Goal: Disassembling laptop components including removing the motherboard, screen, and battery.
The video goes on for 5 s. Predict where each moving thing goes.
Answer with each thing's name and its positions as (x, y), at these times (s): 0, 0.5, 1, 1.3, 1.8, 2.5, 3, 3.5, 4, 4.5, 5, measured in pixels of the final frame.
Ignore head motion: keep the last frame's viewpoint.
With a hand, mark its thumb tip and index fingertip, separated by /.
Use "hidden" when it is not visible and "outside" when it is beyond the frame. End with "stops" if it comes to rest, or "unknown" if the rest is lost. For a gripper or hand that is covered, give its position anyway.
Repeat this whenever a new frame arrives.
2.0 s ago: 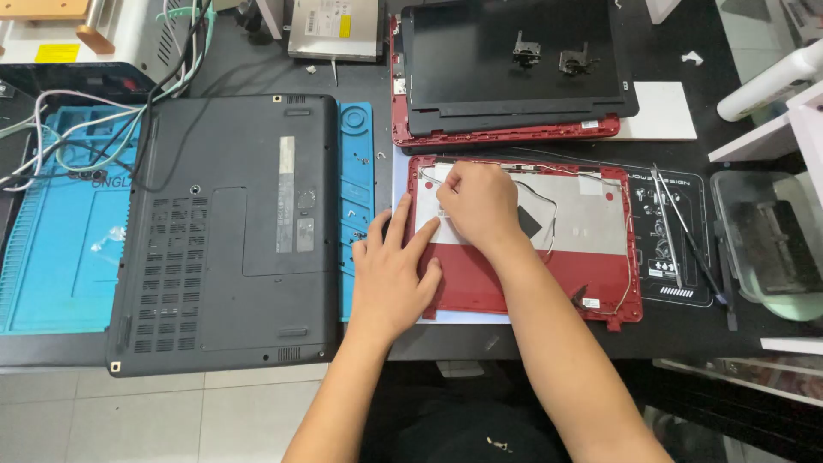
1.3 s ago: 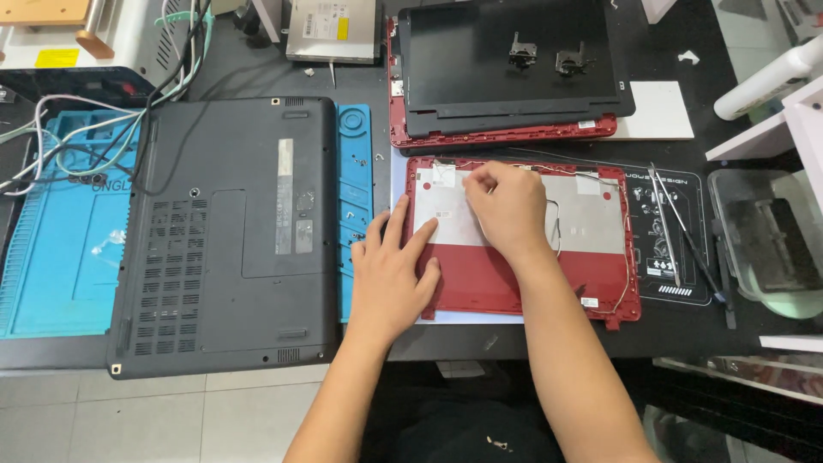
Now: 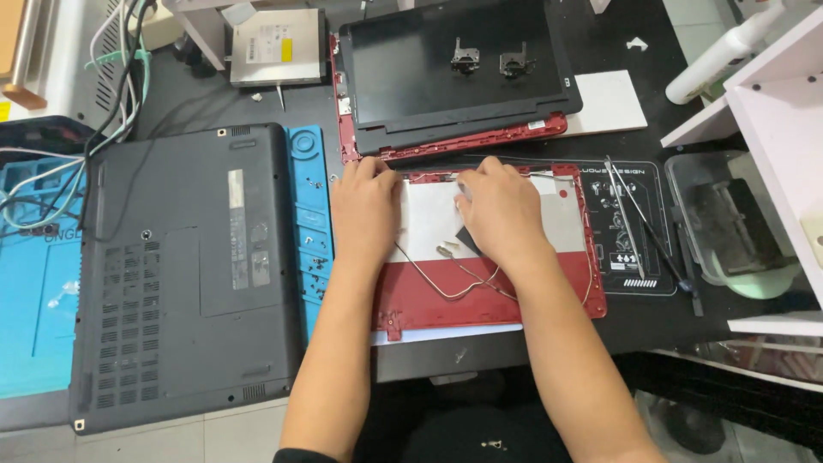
thin white antenna cable: (435, 177) (412, 177) (412, 177) (413, 175) (421, 166) (416, 178) (424, 172) (430, 170) (446, 172) (451, 171) (444, 170)
left hand: (395, 185)/(397, 183) (403, 187)/(396, 179) (395, 187)/(399, 180) (403, 189)/(403, 191) (398, 191)/(402, 186) (402, 180)/(399, 180) (414, 188)/(409, 187) (417, 183)/(413, 181) (419, 188)/(415, 184) (419, 180)/(417, 184) (429, 186)/(427, 186)
right hand: (458, 201)/(461, 183) (419, 178)/(419, 176) (422, 177)/(420, 175) (423, 177)/(419, 174) (431, 155)/(434, 152) (426, 181)/(424, 176) (435, 172)/(429, 163) (446, 173)/(443, 160) (527, 103)/(524, 90) (492, 173)/(489, 166) (459, 173)/(461, 165)

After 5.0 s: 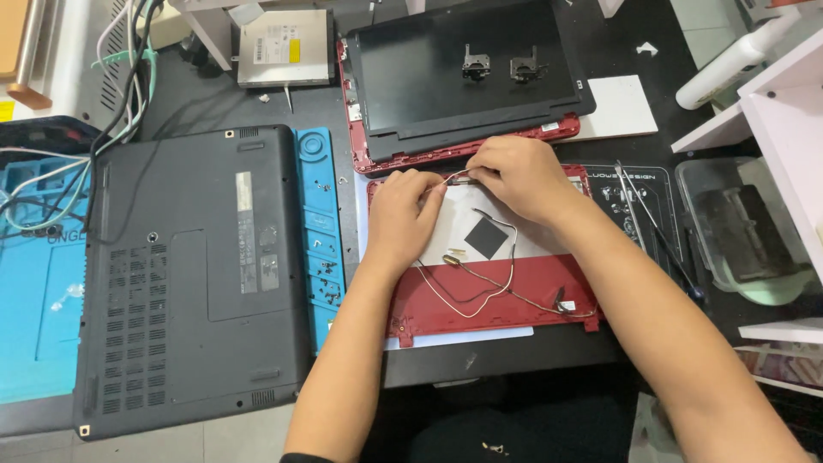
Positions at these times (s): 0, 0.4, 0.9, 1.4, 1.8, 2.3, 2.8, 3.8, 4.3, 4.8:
thin white antenna cable: (458, 172) (459, 156) (471, 170) (479, 175) (476, 179) (471, 166) (495, 167) stops
left hand: (442, 189)/(440, 189) (443, 185)/(446, 178) (454, 199)/(457, 190) (469, 225)/(462, 185) (468, 225)/(461, 185) (456, 203)/(454, 187) (480, 172)/(479, 162) (480, 174)/(472, 177) (485, 173)/(479, 174) (492, 177)/(486, 177)
right hand: (472, 175)/(474, 168) (495, 169)/(493, 156) (482, 167)/(485, 163) (493, 169)/(491, 164) (490, 181)/(491, 176) (516, 170)/(513, 158) (512, 175)/(515, 168) (503, 177)/(503, 168) stops

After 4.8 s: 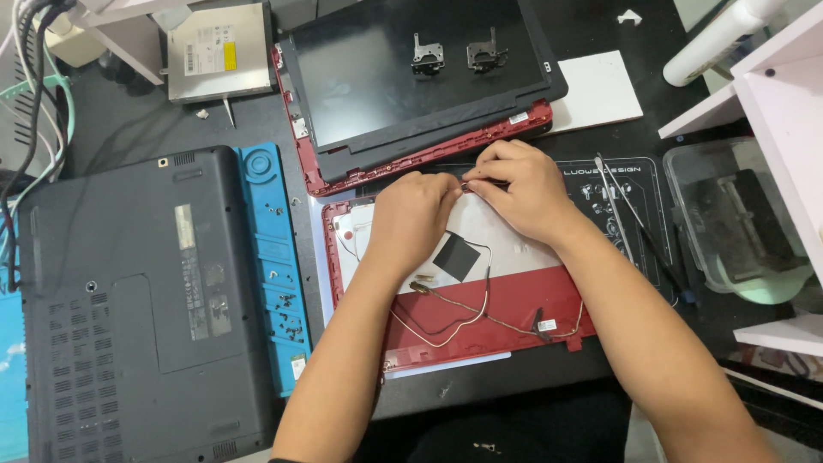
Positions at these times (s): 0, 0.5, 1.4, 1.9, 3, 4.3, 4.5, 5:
thin white antenna cable: (463, 183) (462, 180) (477, 180) (484, 190) (460, 170) (479, 179) stops
left hand: (458, 192)/(452, 193) (452, 177)/(447, 175) (457, 187)/(452, 183) (469, 205)/(463, 202) (417, 173)/(422, 163) (480, 239)/(484, 194) (480, 238)/(485, 193) (466, 220)/(470, 196)
right hand: (473, 186)/(470, 179) (476, 187)/(473, 177) (538, 162)/(529, 153) (512, 195)/(511, 181) (563, 198)/(574, 191) (515, 194)/(521, 188) (513, 195)/(517, 191) (508, 184)/(511, 178)

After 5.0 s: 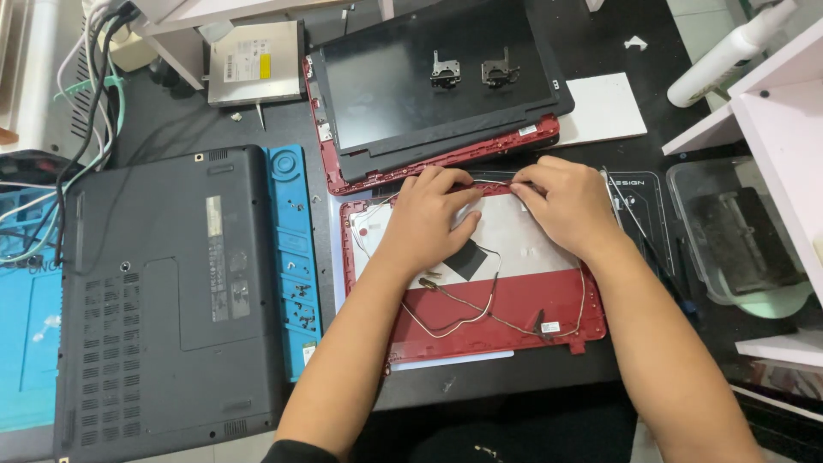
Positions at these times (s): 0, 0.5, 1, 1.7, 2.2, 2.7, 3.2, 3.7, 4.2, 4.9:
thin white antenna cable: (489, 181) (489, 181) (489, 179) (470, 194) (464, 198) (454, 197) (458, 197) (452, 201) (451, 199) (436, 191)
left hand: (474, 217)/(478, 195) (475, 219)/(481, 189) (474, 218)/(480, 190) (440, 205)/(447, 200) (427, 204)/(433, 200) (420, 193)/(426, 188) (437, 207)/(436, 201) (425, 208)/(431, 204) (414, 198)/(423, 191) (389, 179)/(402, 173)
right hand: (514, 186)/(517, 181) (510, 185)/(513, 179) (513, 177)/(515, 172) (492, 196)/(496, 189) (488, 205)/(490, 190) (469, 209)/(471, 202) (468, 198)/(470, 195) (461, 207)/(464, 204) (462, 203)/(464, 202) (450, 210)/(451, 204)

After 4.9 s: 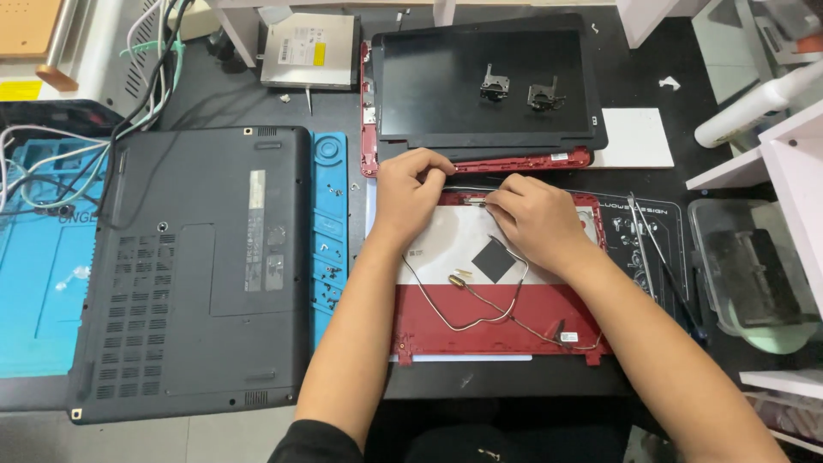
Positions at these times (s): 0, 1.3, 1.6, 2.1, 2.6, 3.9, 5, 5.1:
metal laptop hinge: (543, 96) (543, 96) (543, 96) (543, 96) (538, 95) (402, 74) (318, 113) (318, 113)
metal laptop hinge: (495, 86) (495, 86) (495, 86) (495, 86) (495, 86) (436, 83) (339, 115) (339, 115)
left hand: (436, 170)/(449, 167) (420, 304)/(390, 276) (431, 353)/(412, 317) (427, 356)/(409, 322) (429, 346)/(406, 315) (429, 342)/(404, 310) stops
right hand: (490, 208)/(491, 202) (608, 320)/(631, 294) (611, 314)/(621, 283) (625, 301)/(644, 269) (543, 111)/(542, 104) (420, 91)/(417, 80) (338, 119)/(341, 87) (359, 123)/(361, 93)

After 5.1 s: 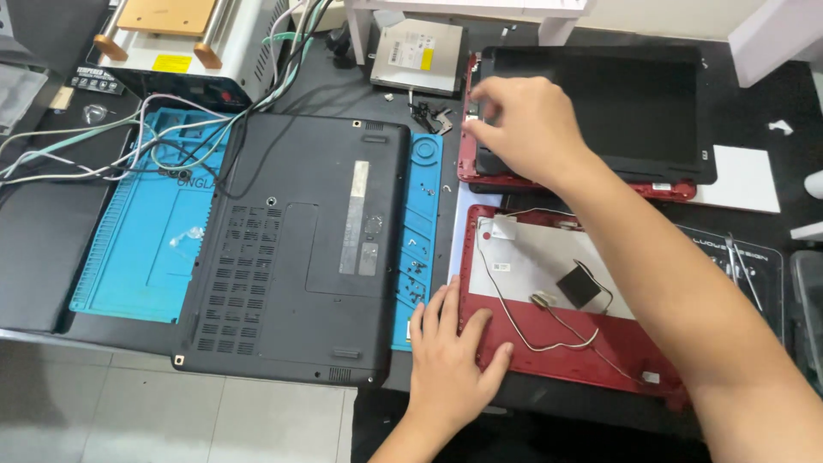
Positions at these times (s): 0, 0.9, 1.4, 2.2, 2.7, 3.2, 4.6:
red laptop lid back cover: (571, 296) (557, 311) (580, 330) (581, 110) (594, 108) (600, 116) (600, 116)
black printed repair mat: (738, 278) (738, 278) (738, 278) (738, 278) (738, 278) (628, 288) (610, 301)
metal tweezers and screwdriver: (742, 277) (742, 277) (742, 277) (742, 277) (742, 277) (742, 277) (697, 283)
left hand: (507, 349)/(484, 314) (494, 359)/(482, 323) (472, 365)/(476, 352) (494, 117)/(488, 118) (506, 130)/(492, 115) (548, 320)/(534, 257) (537, 344)/(513, 281)
right hand: (468, 127)/(475, 99) (683, 346)/(699, 329) (719, 377)/(723, 341) (694, 117)/(696, 108) (726, 130)/(744, 121) (555, 294)/(562, 239) (694, 302)/(710, 299)

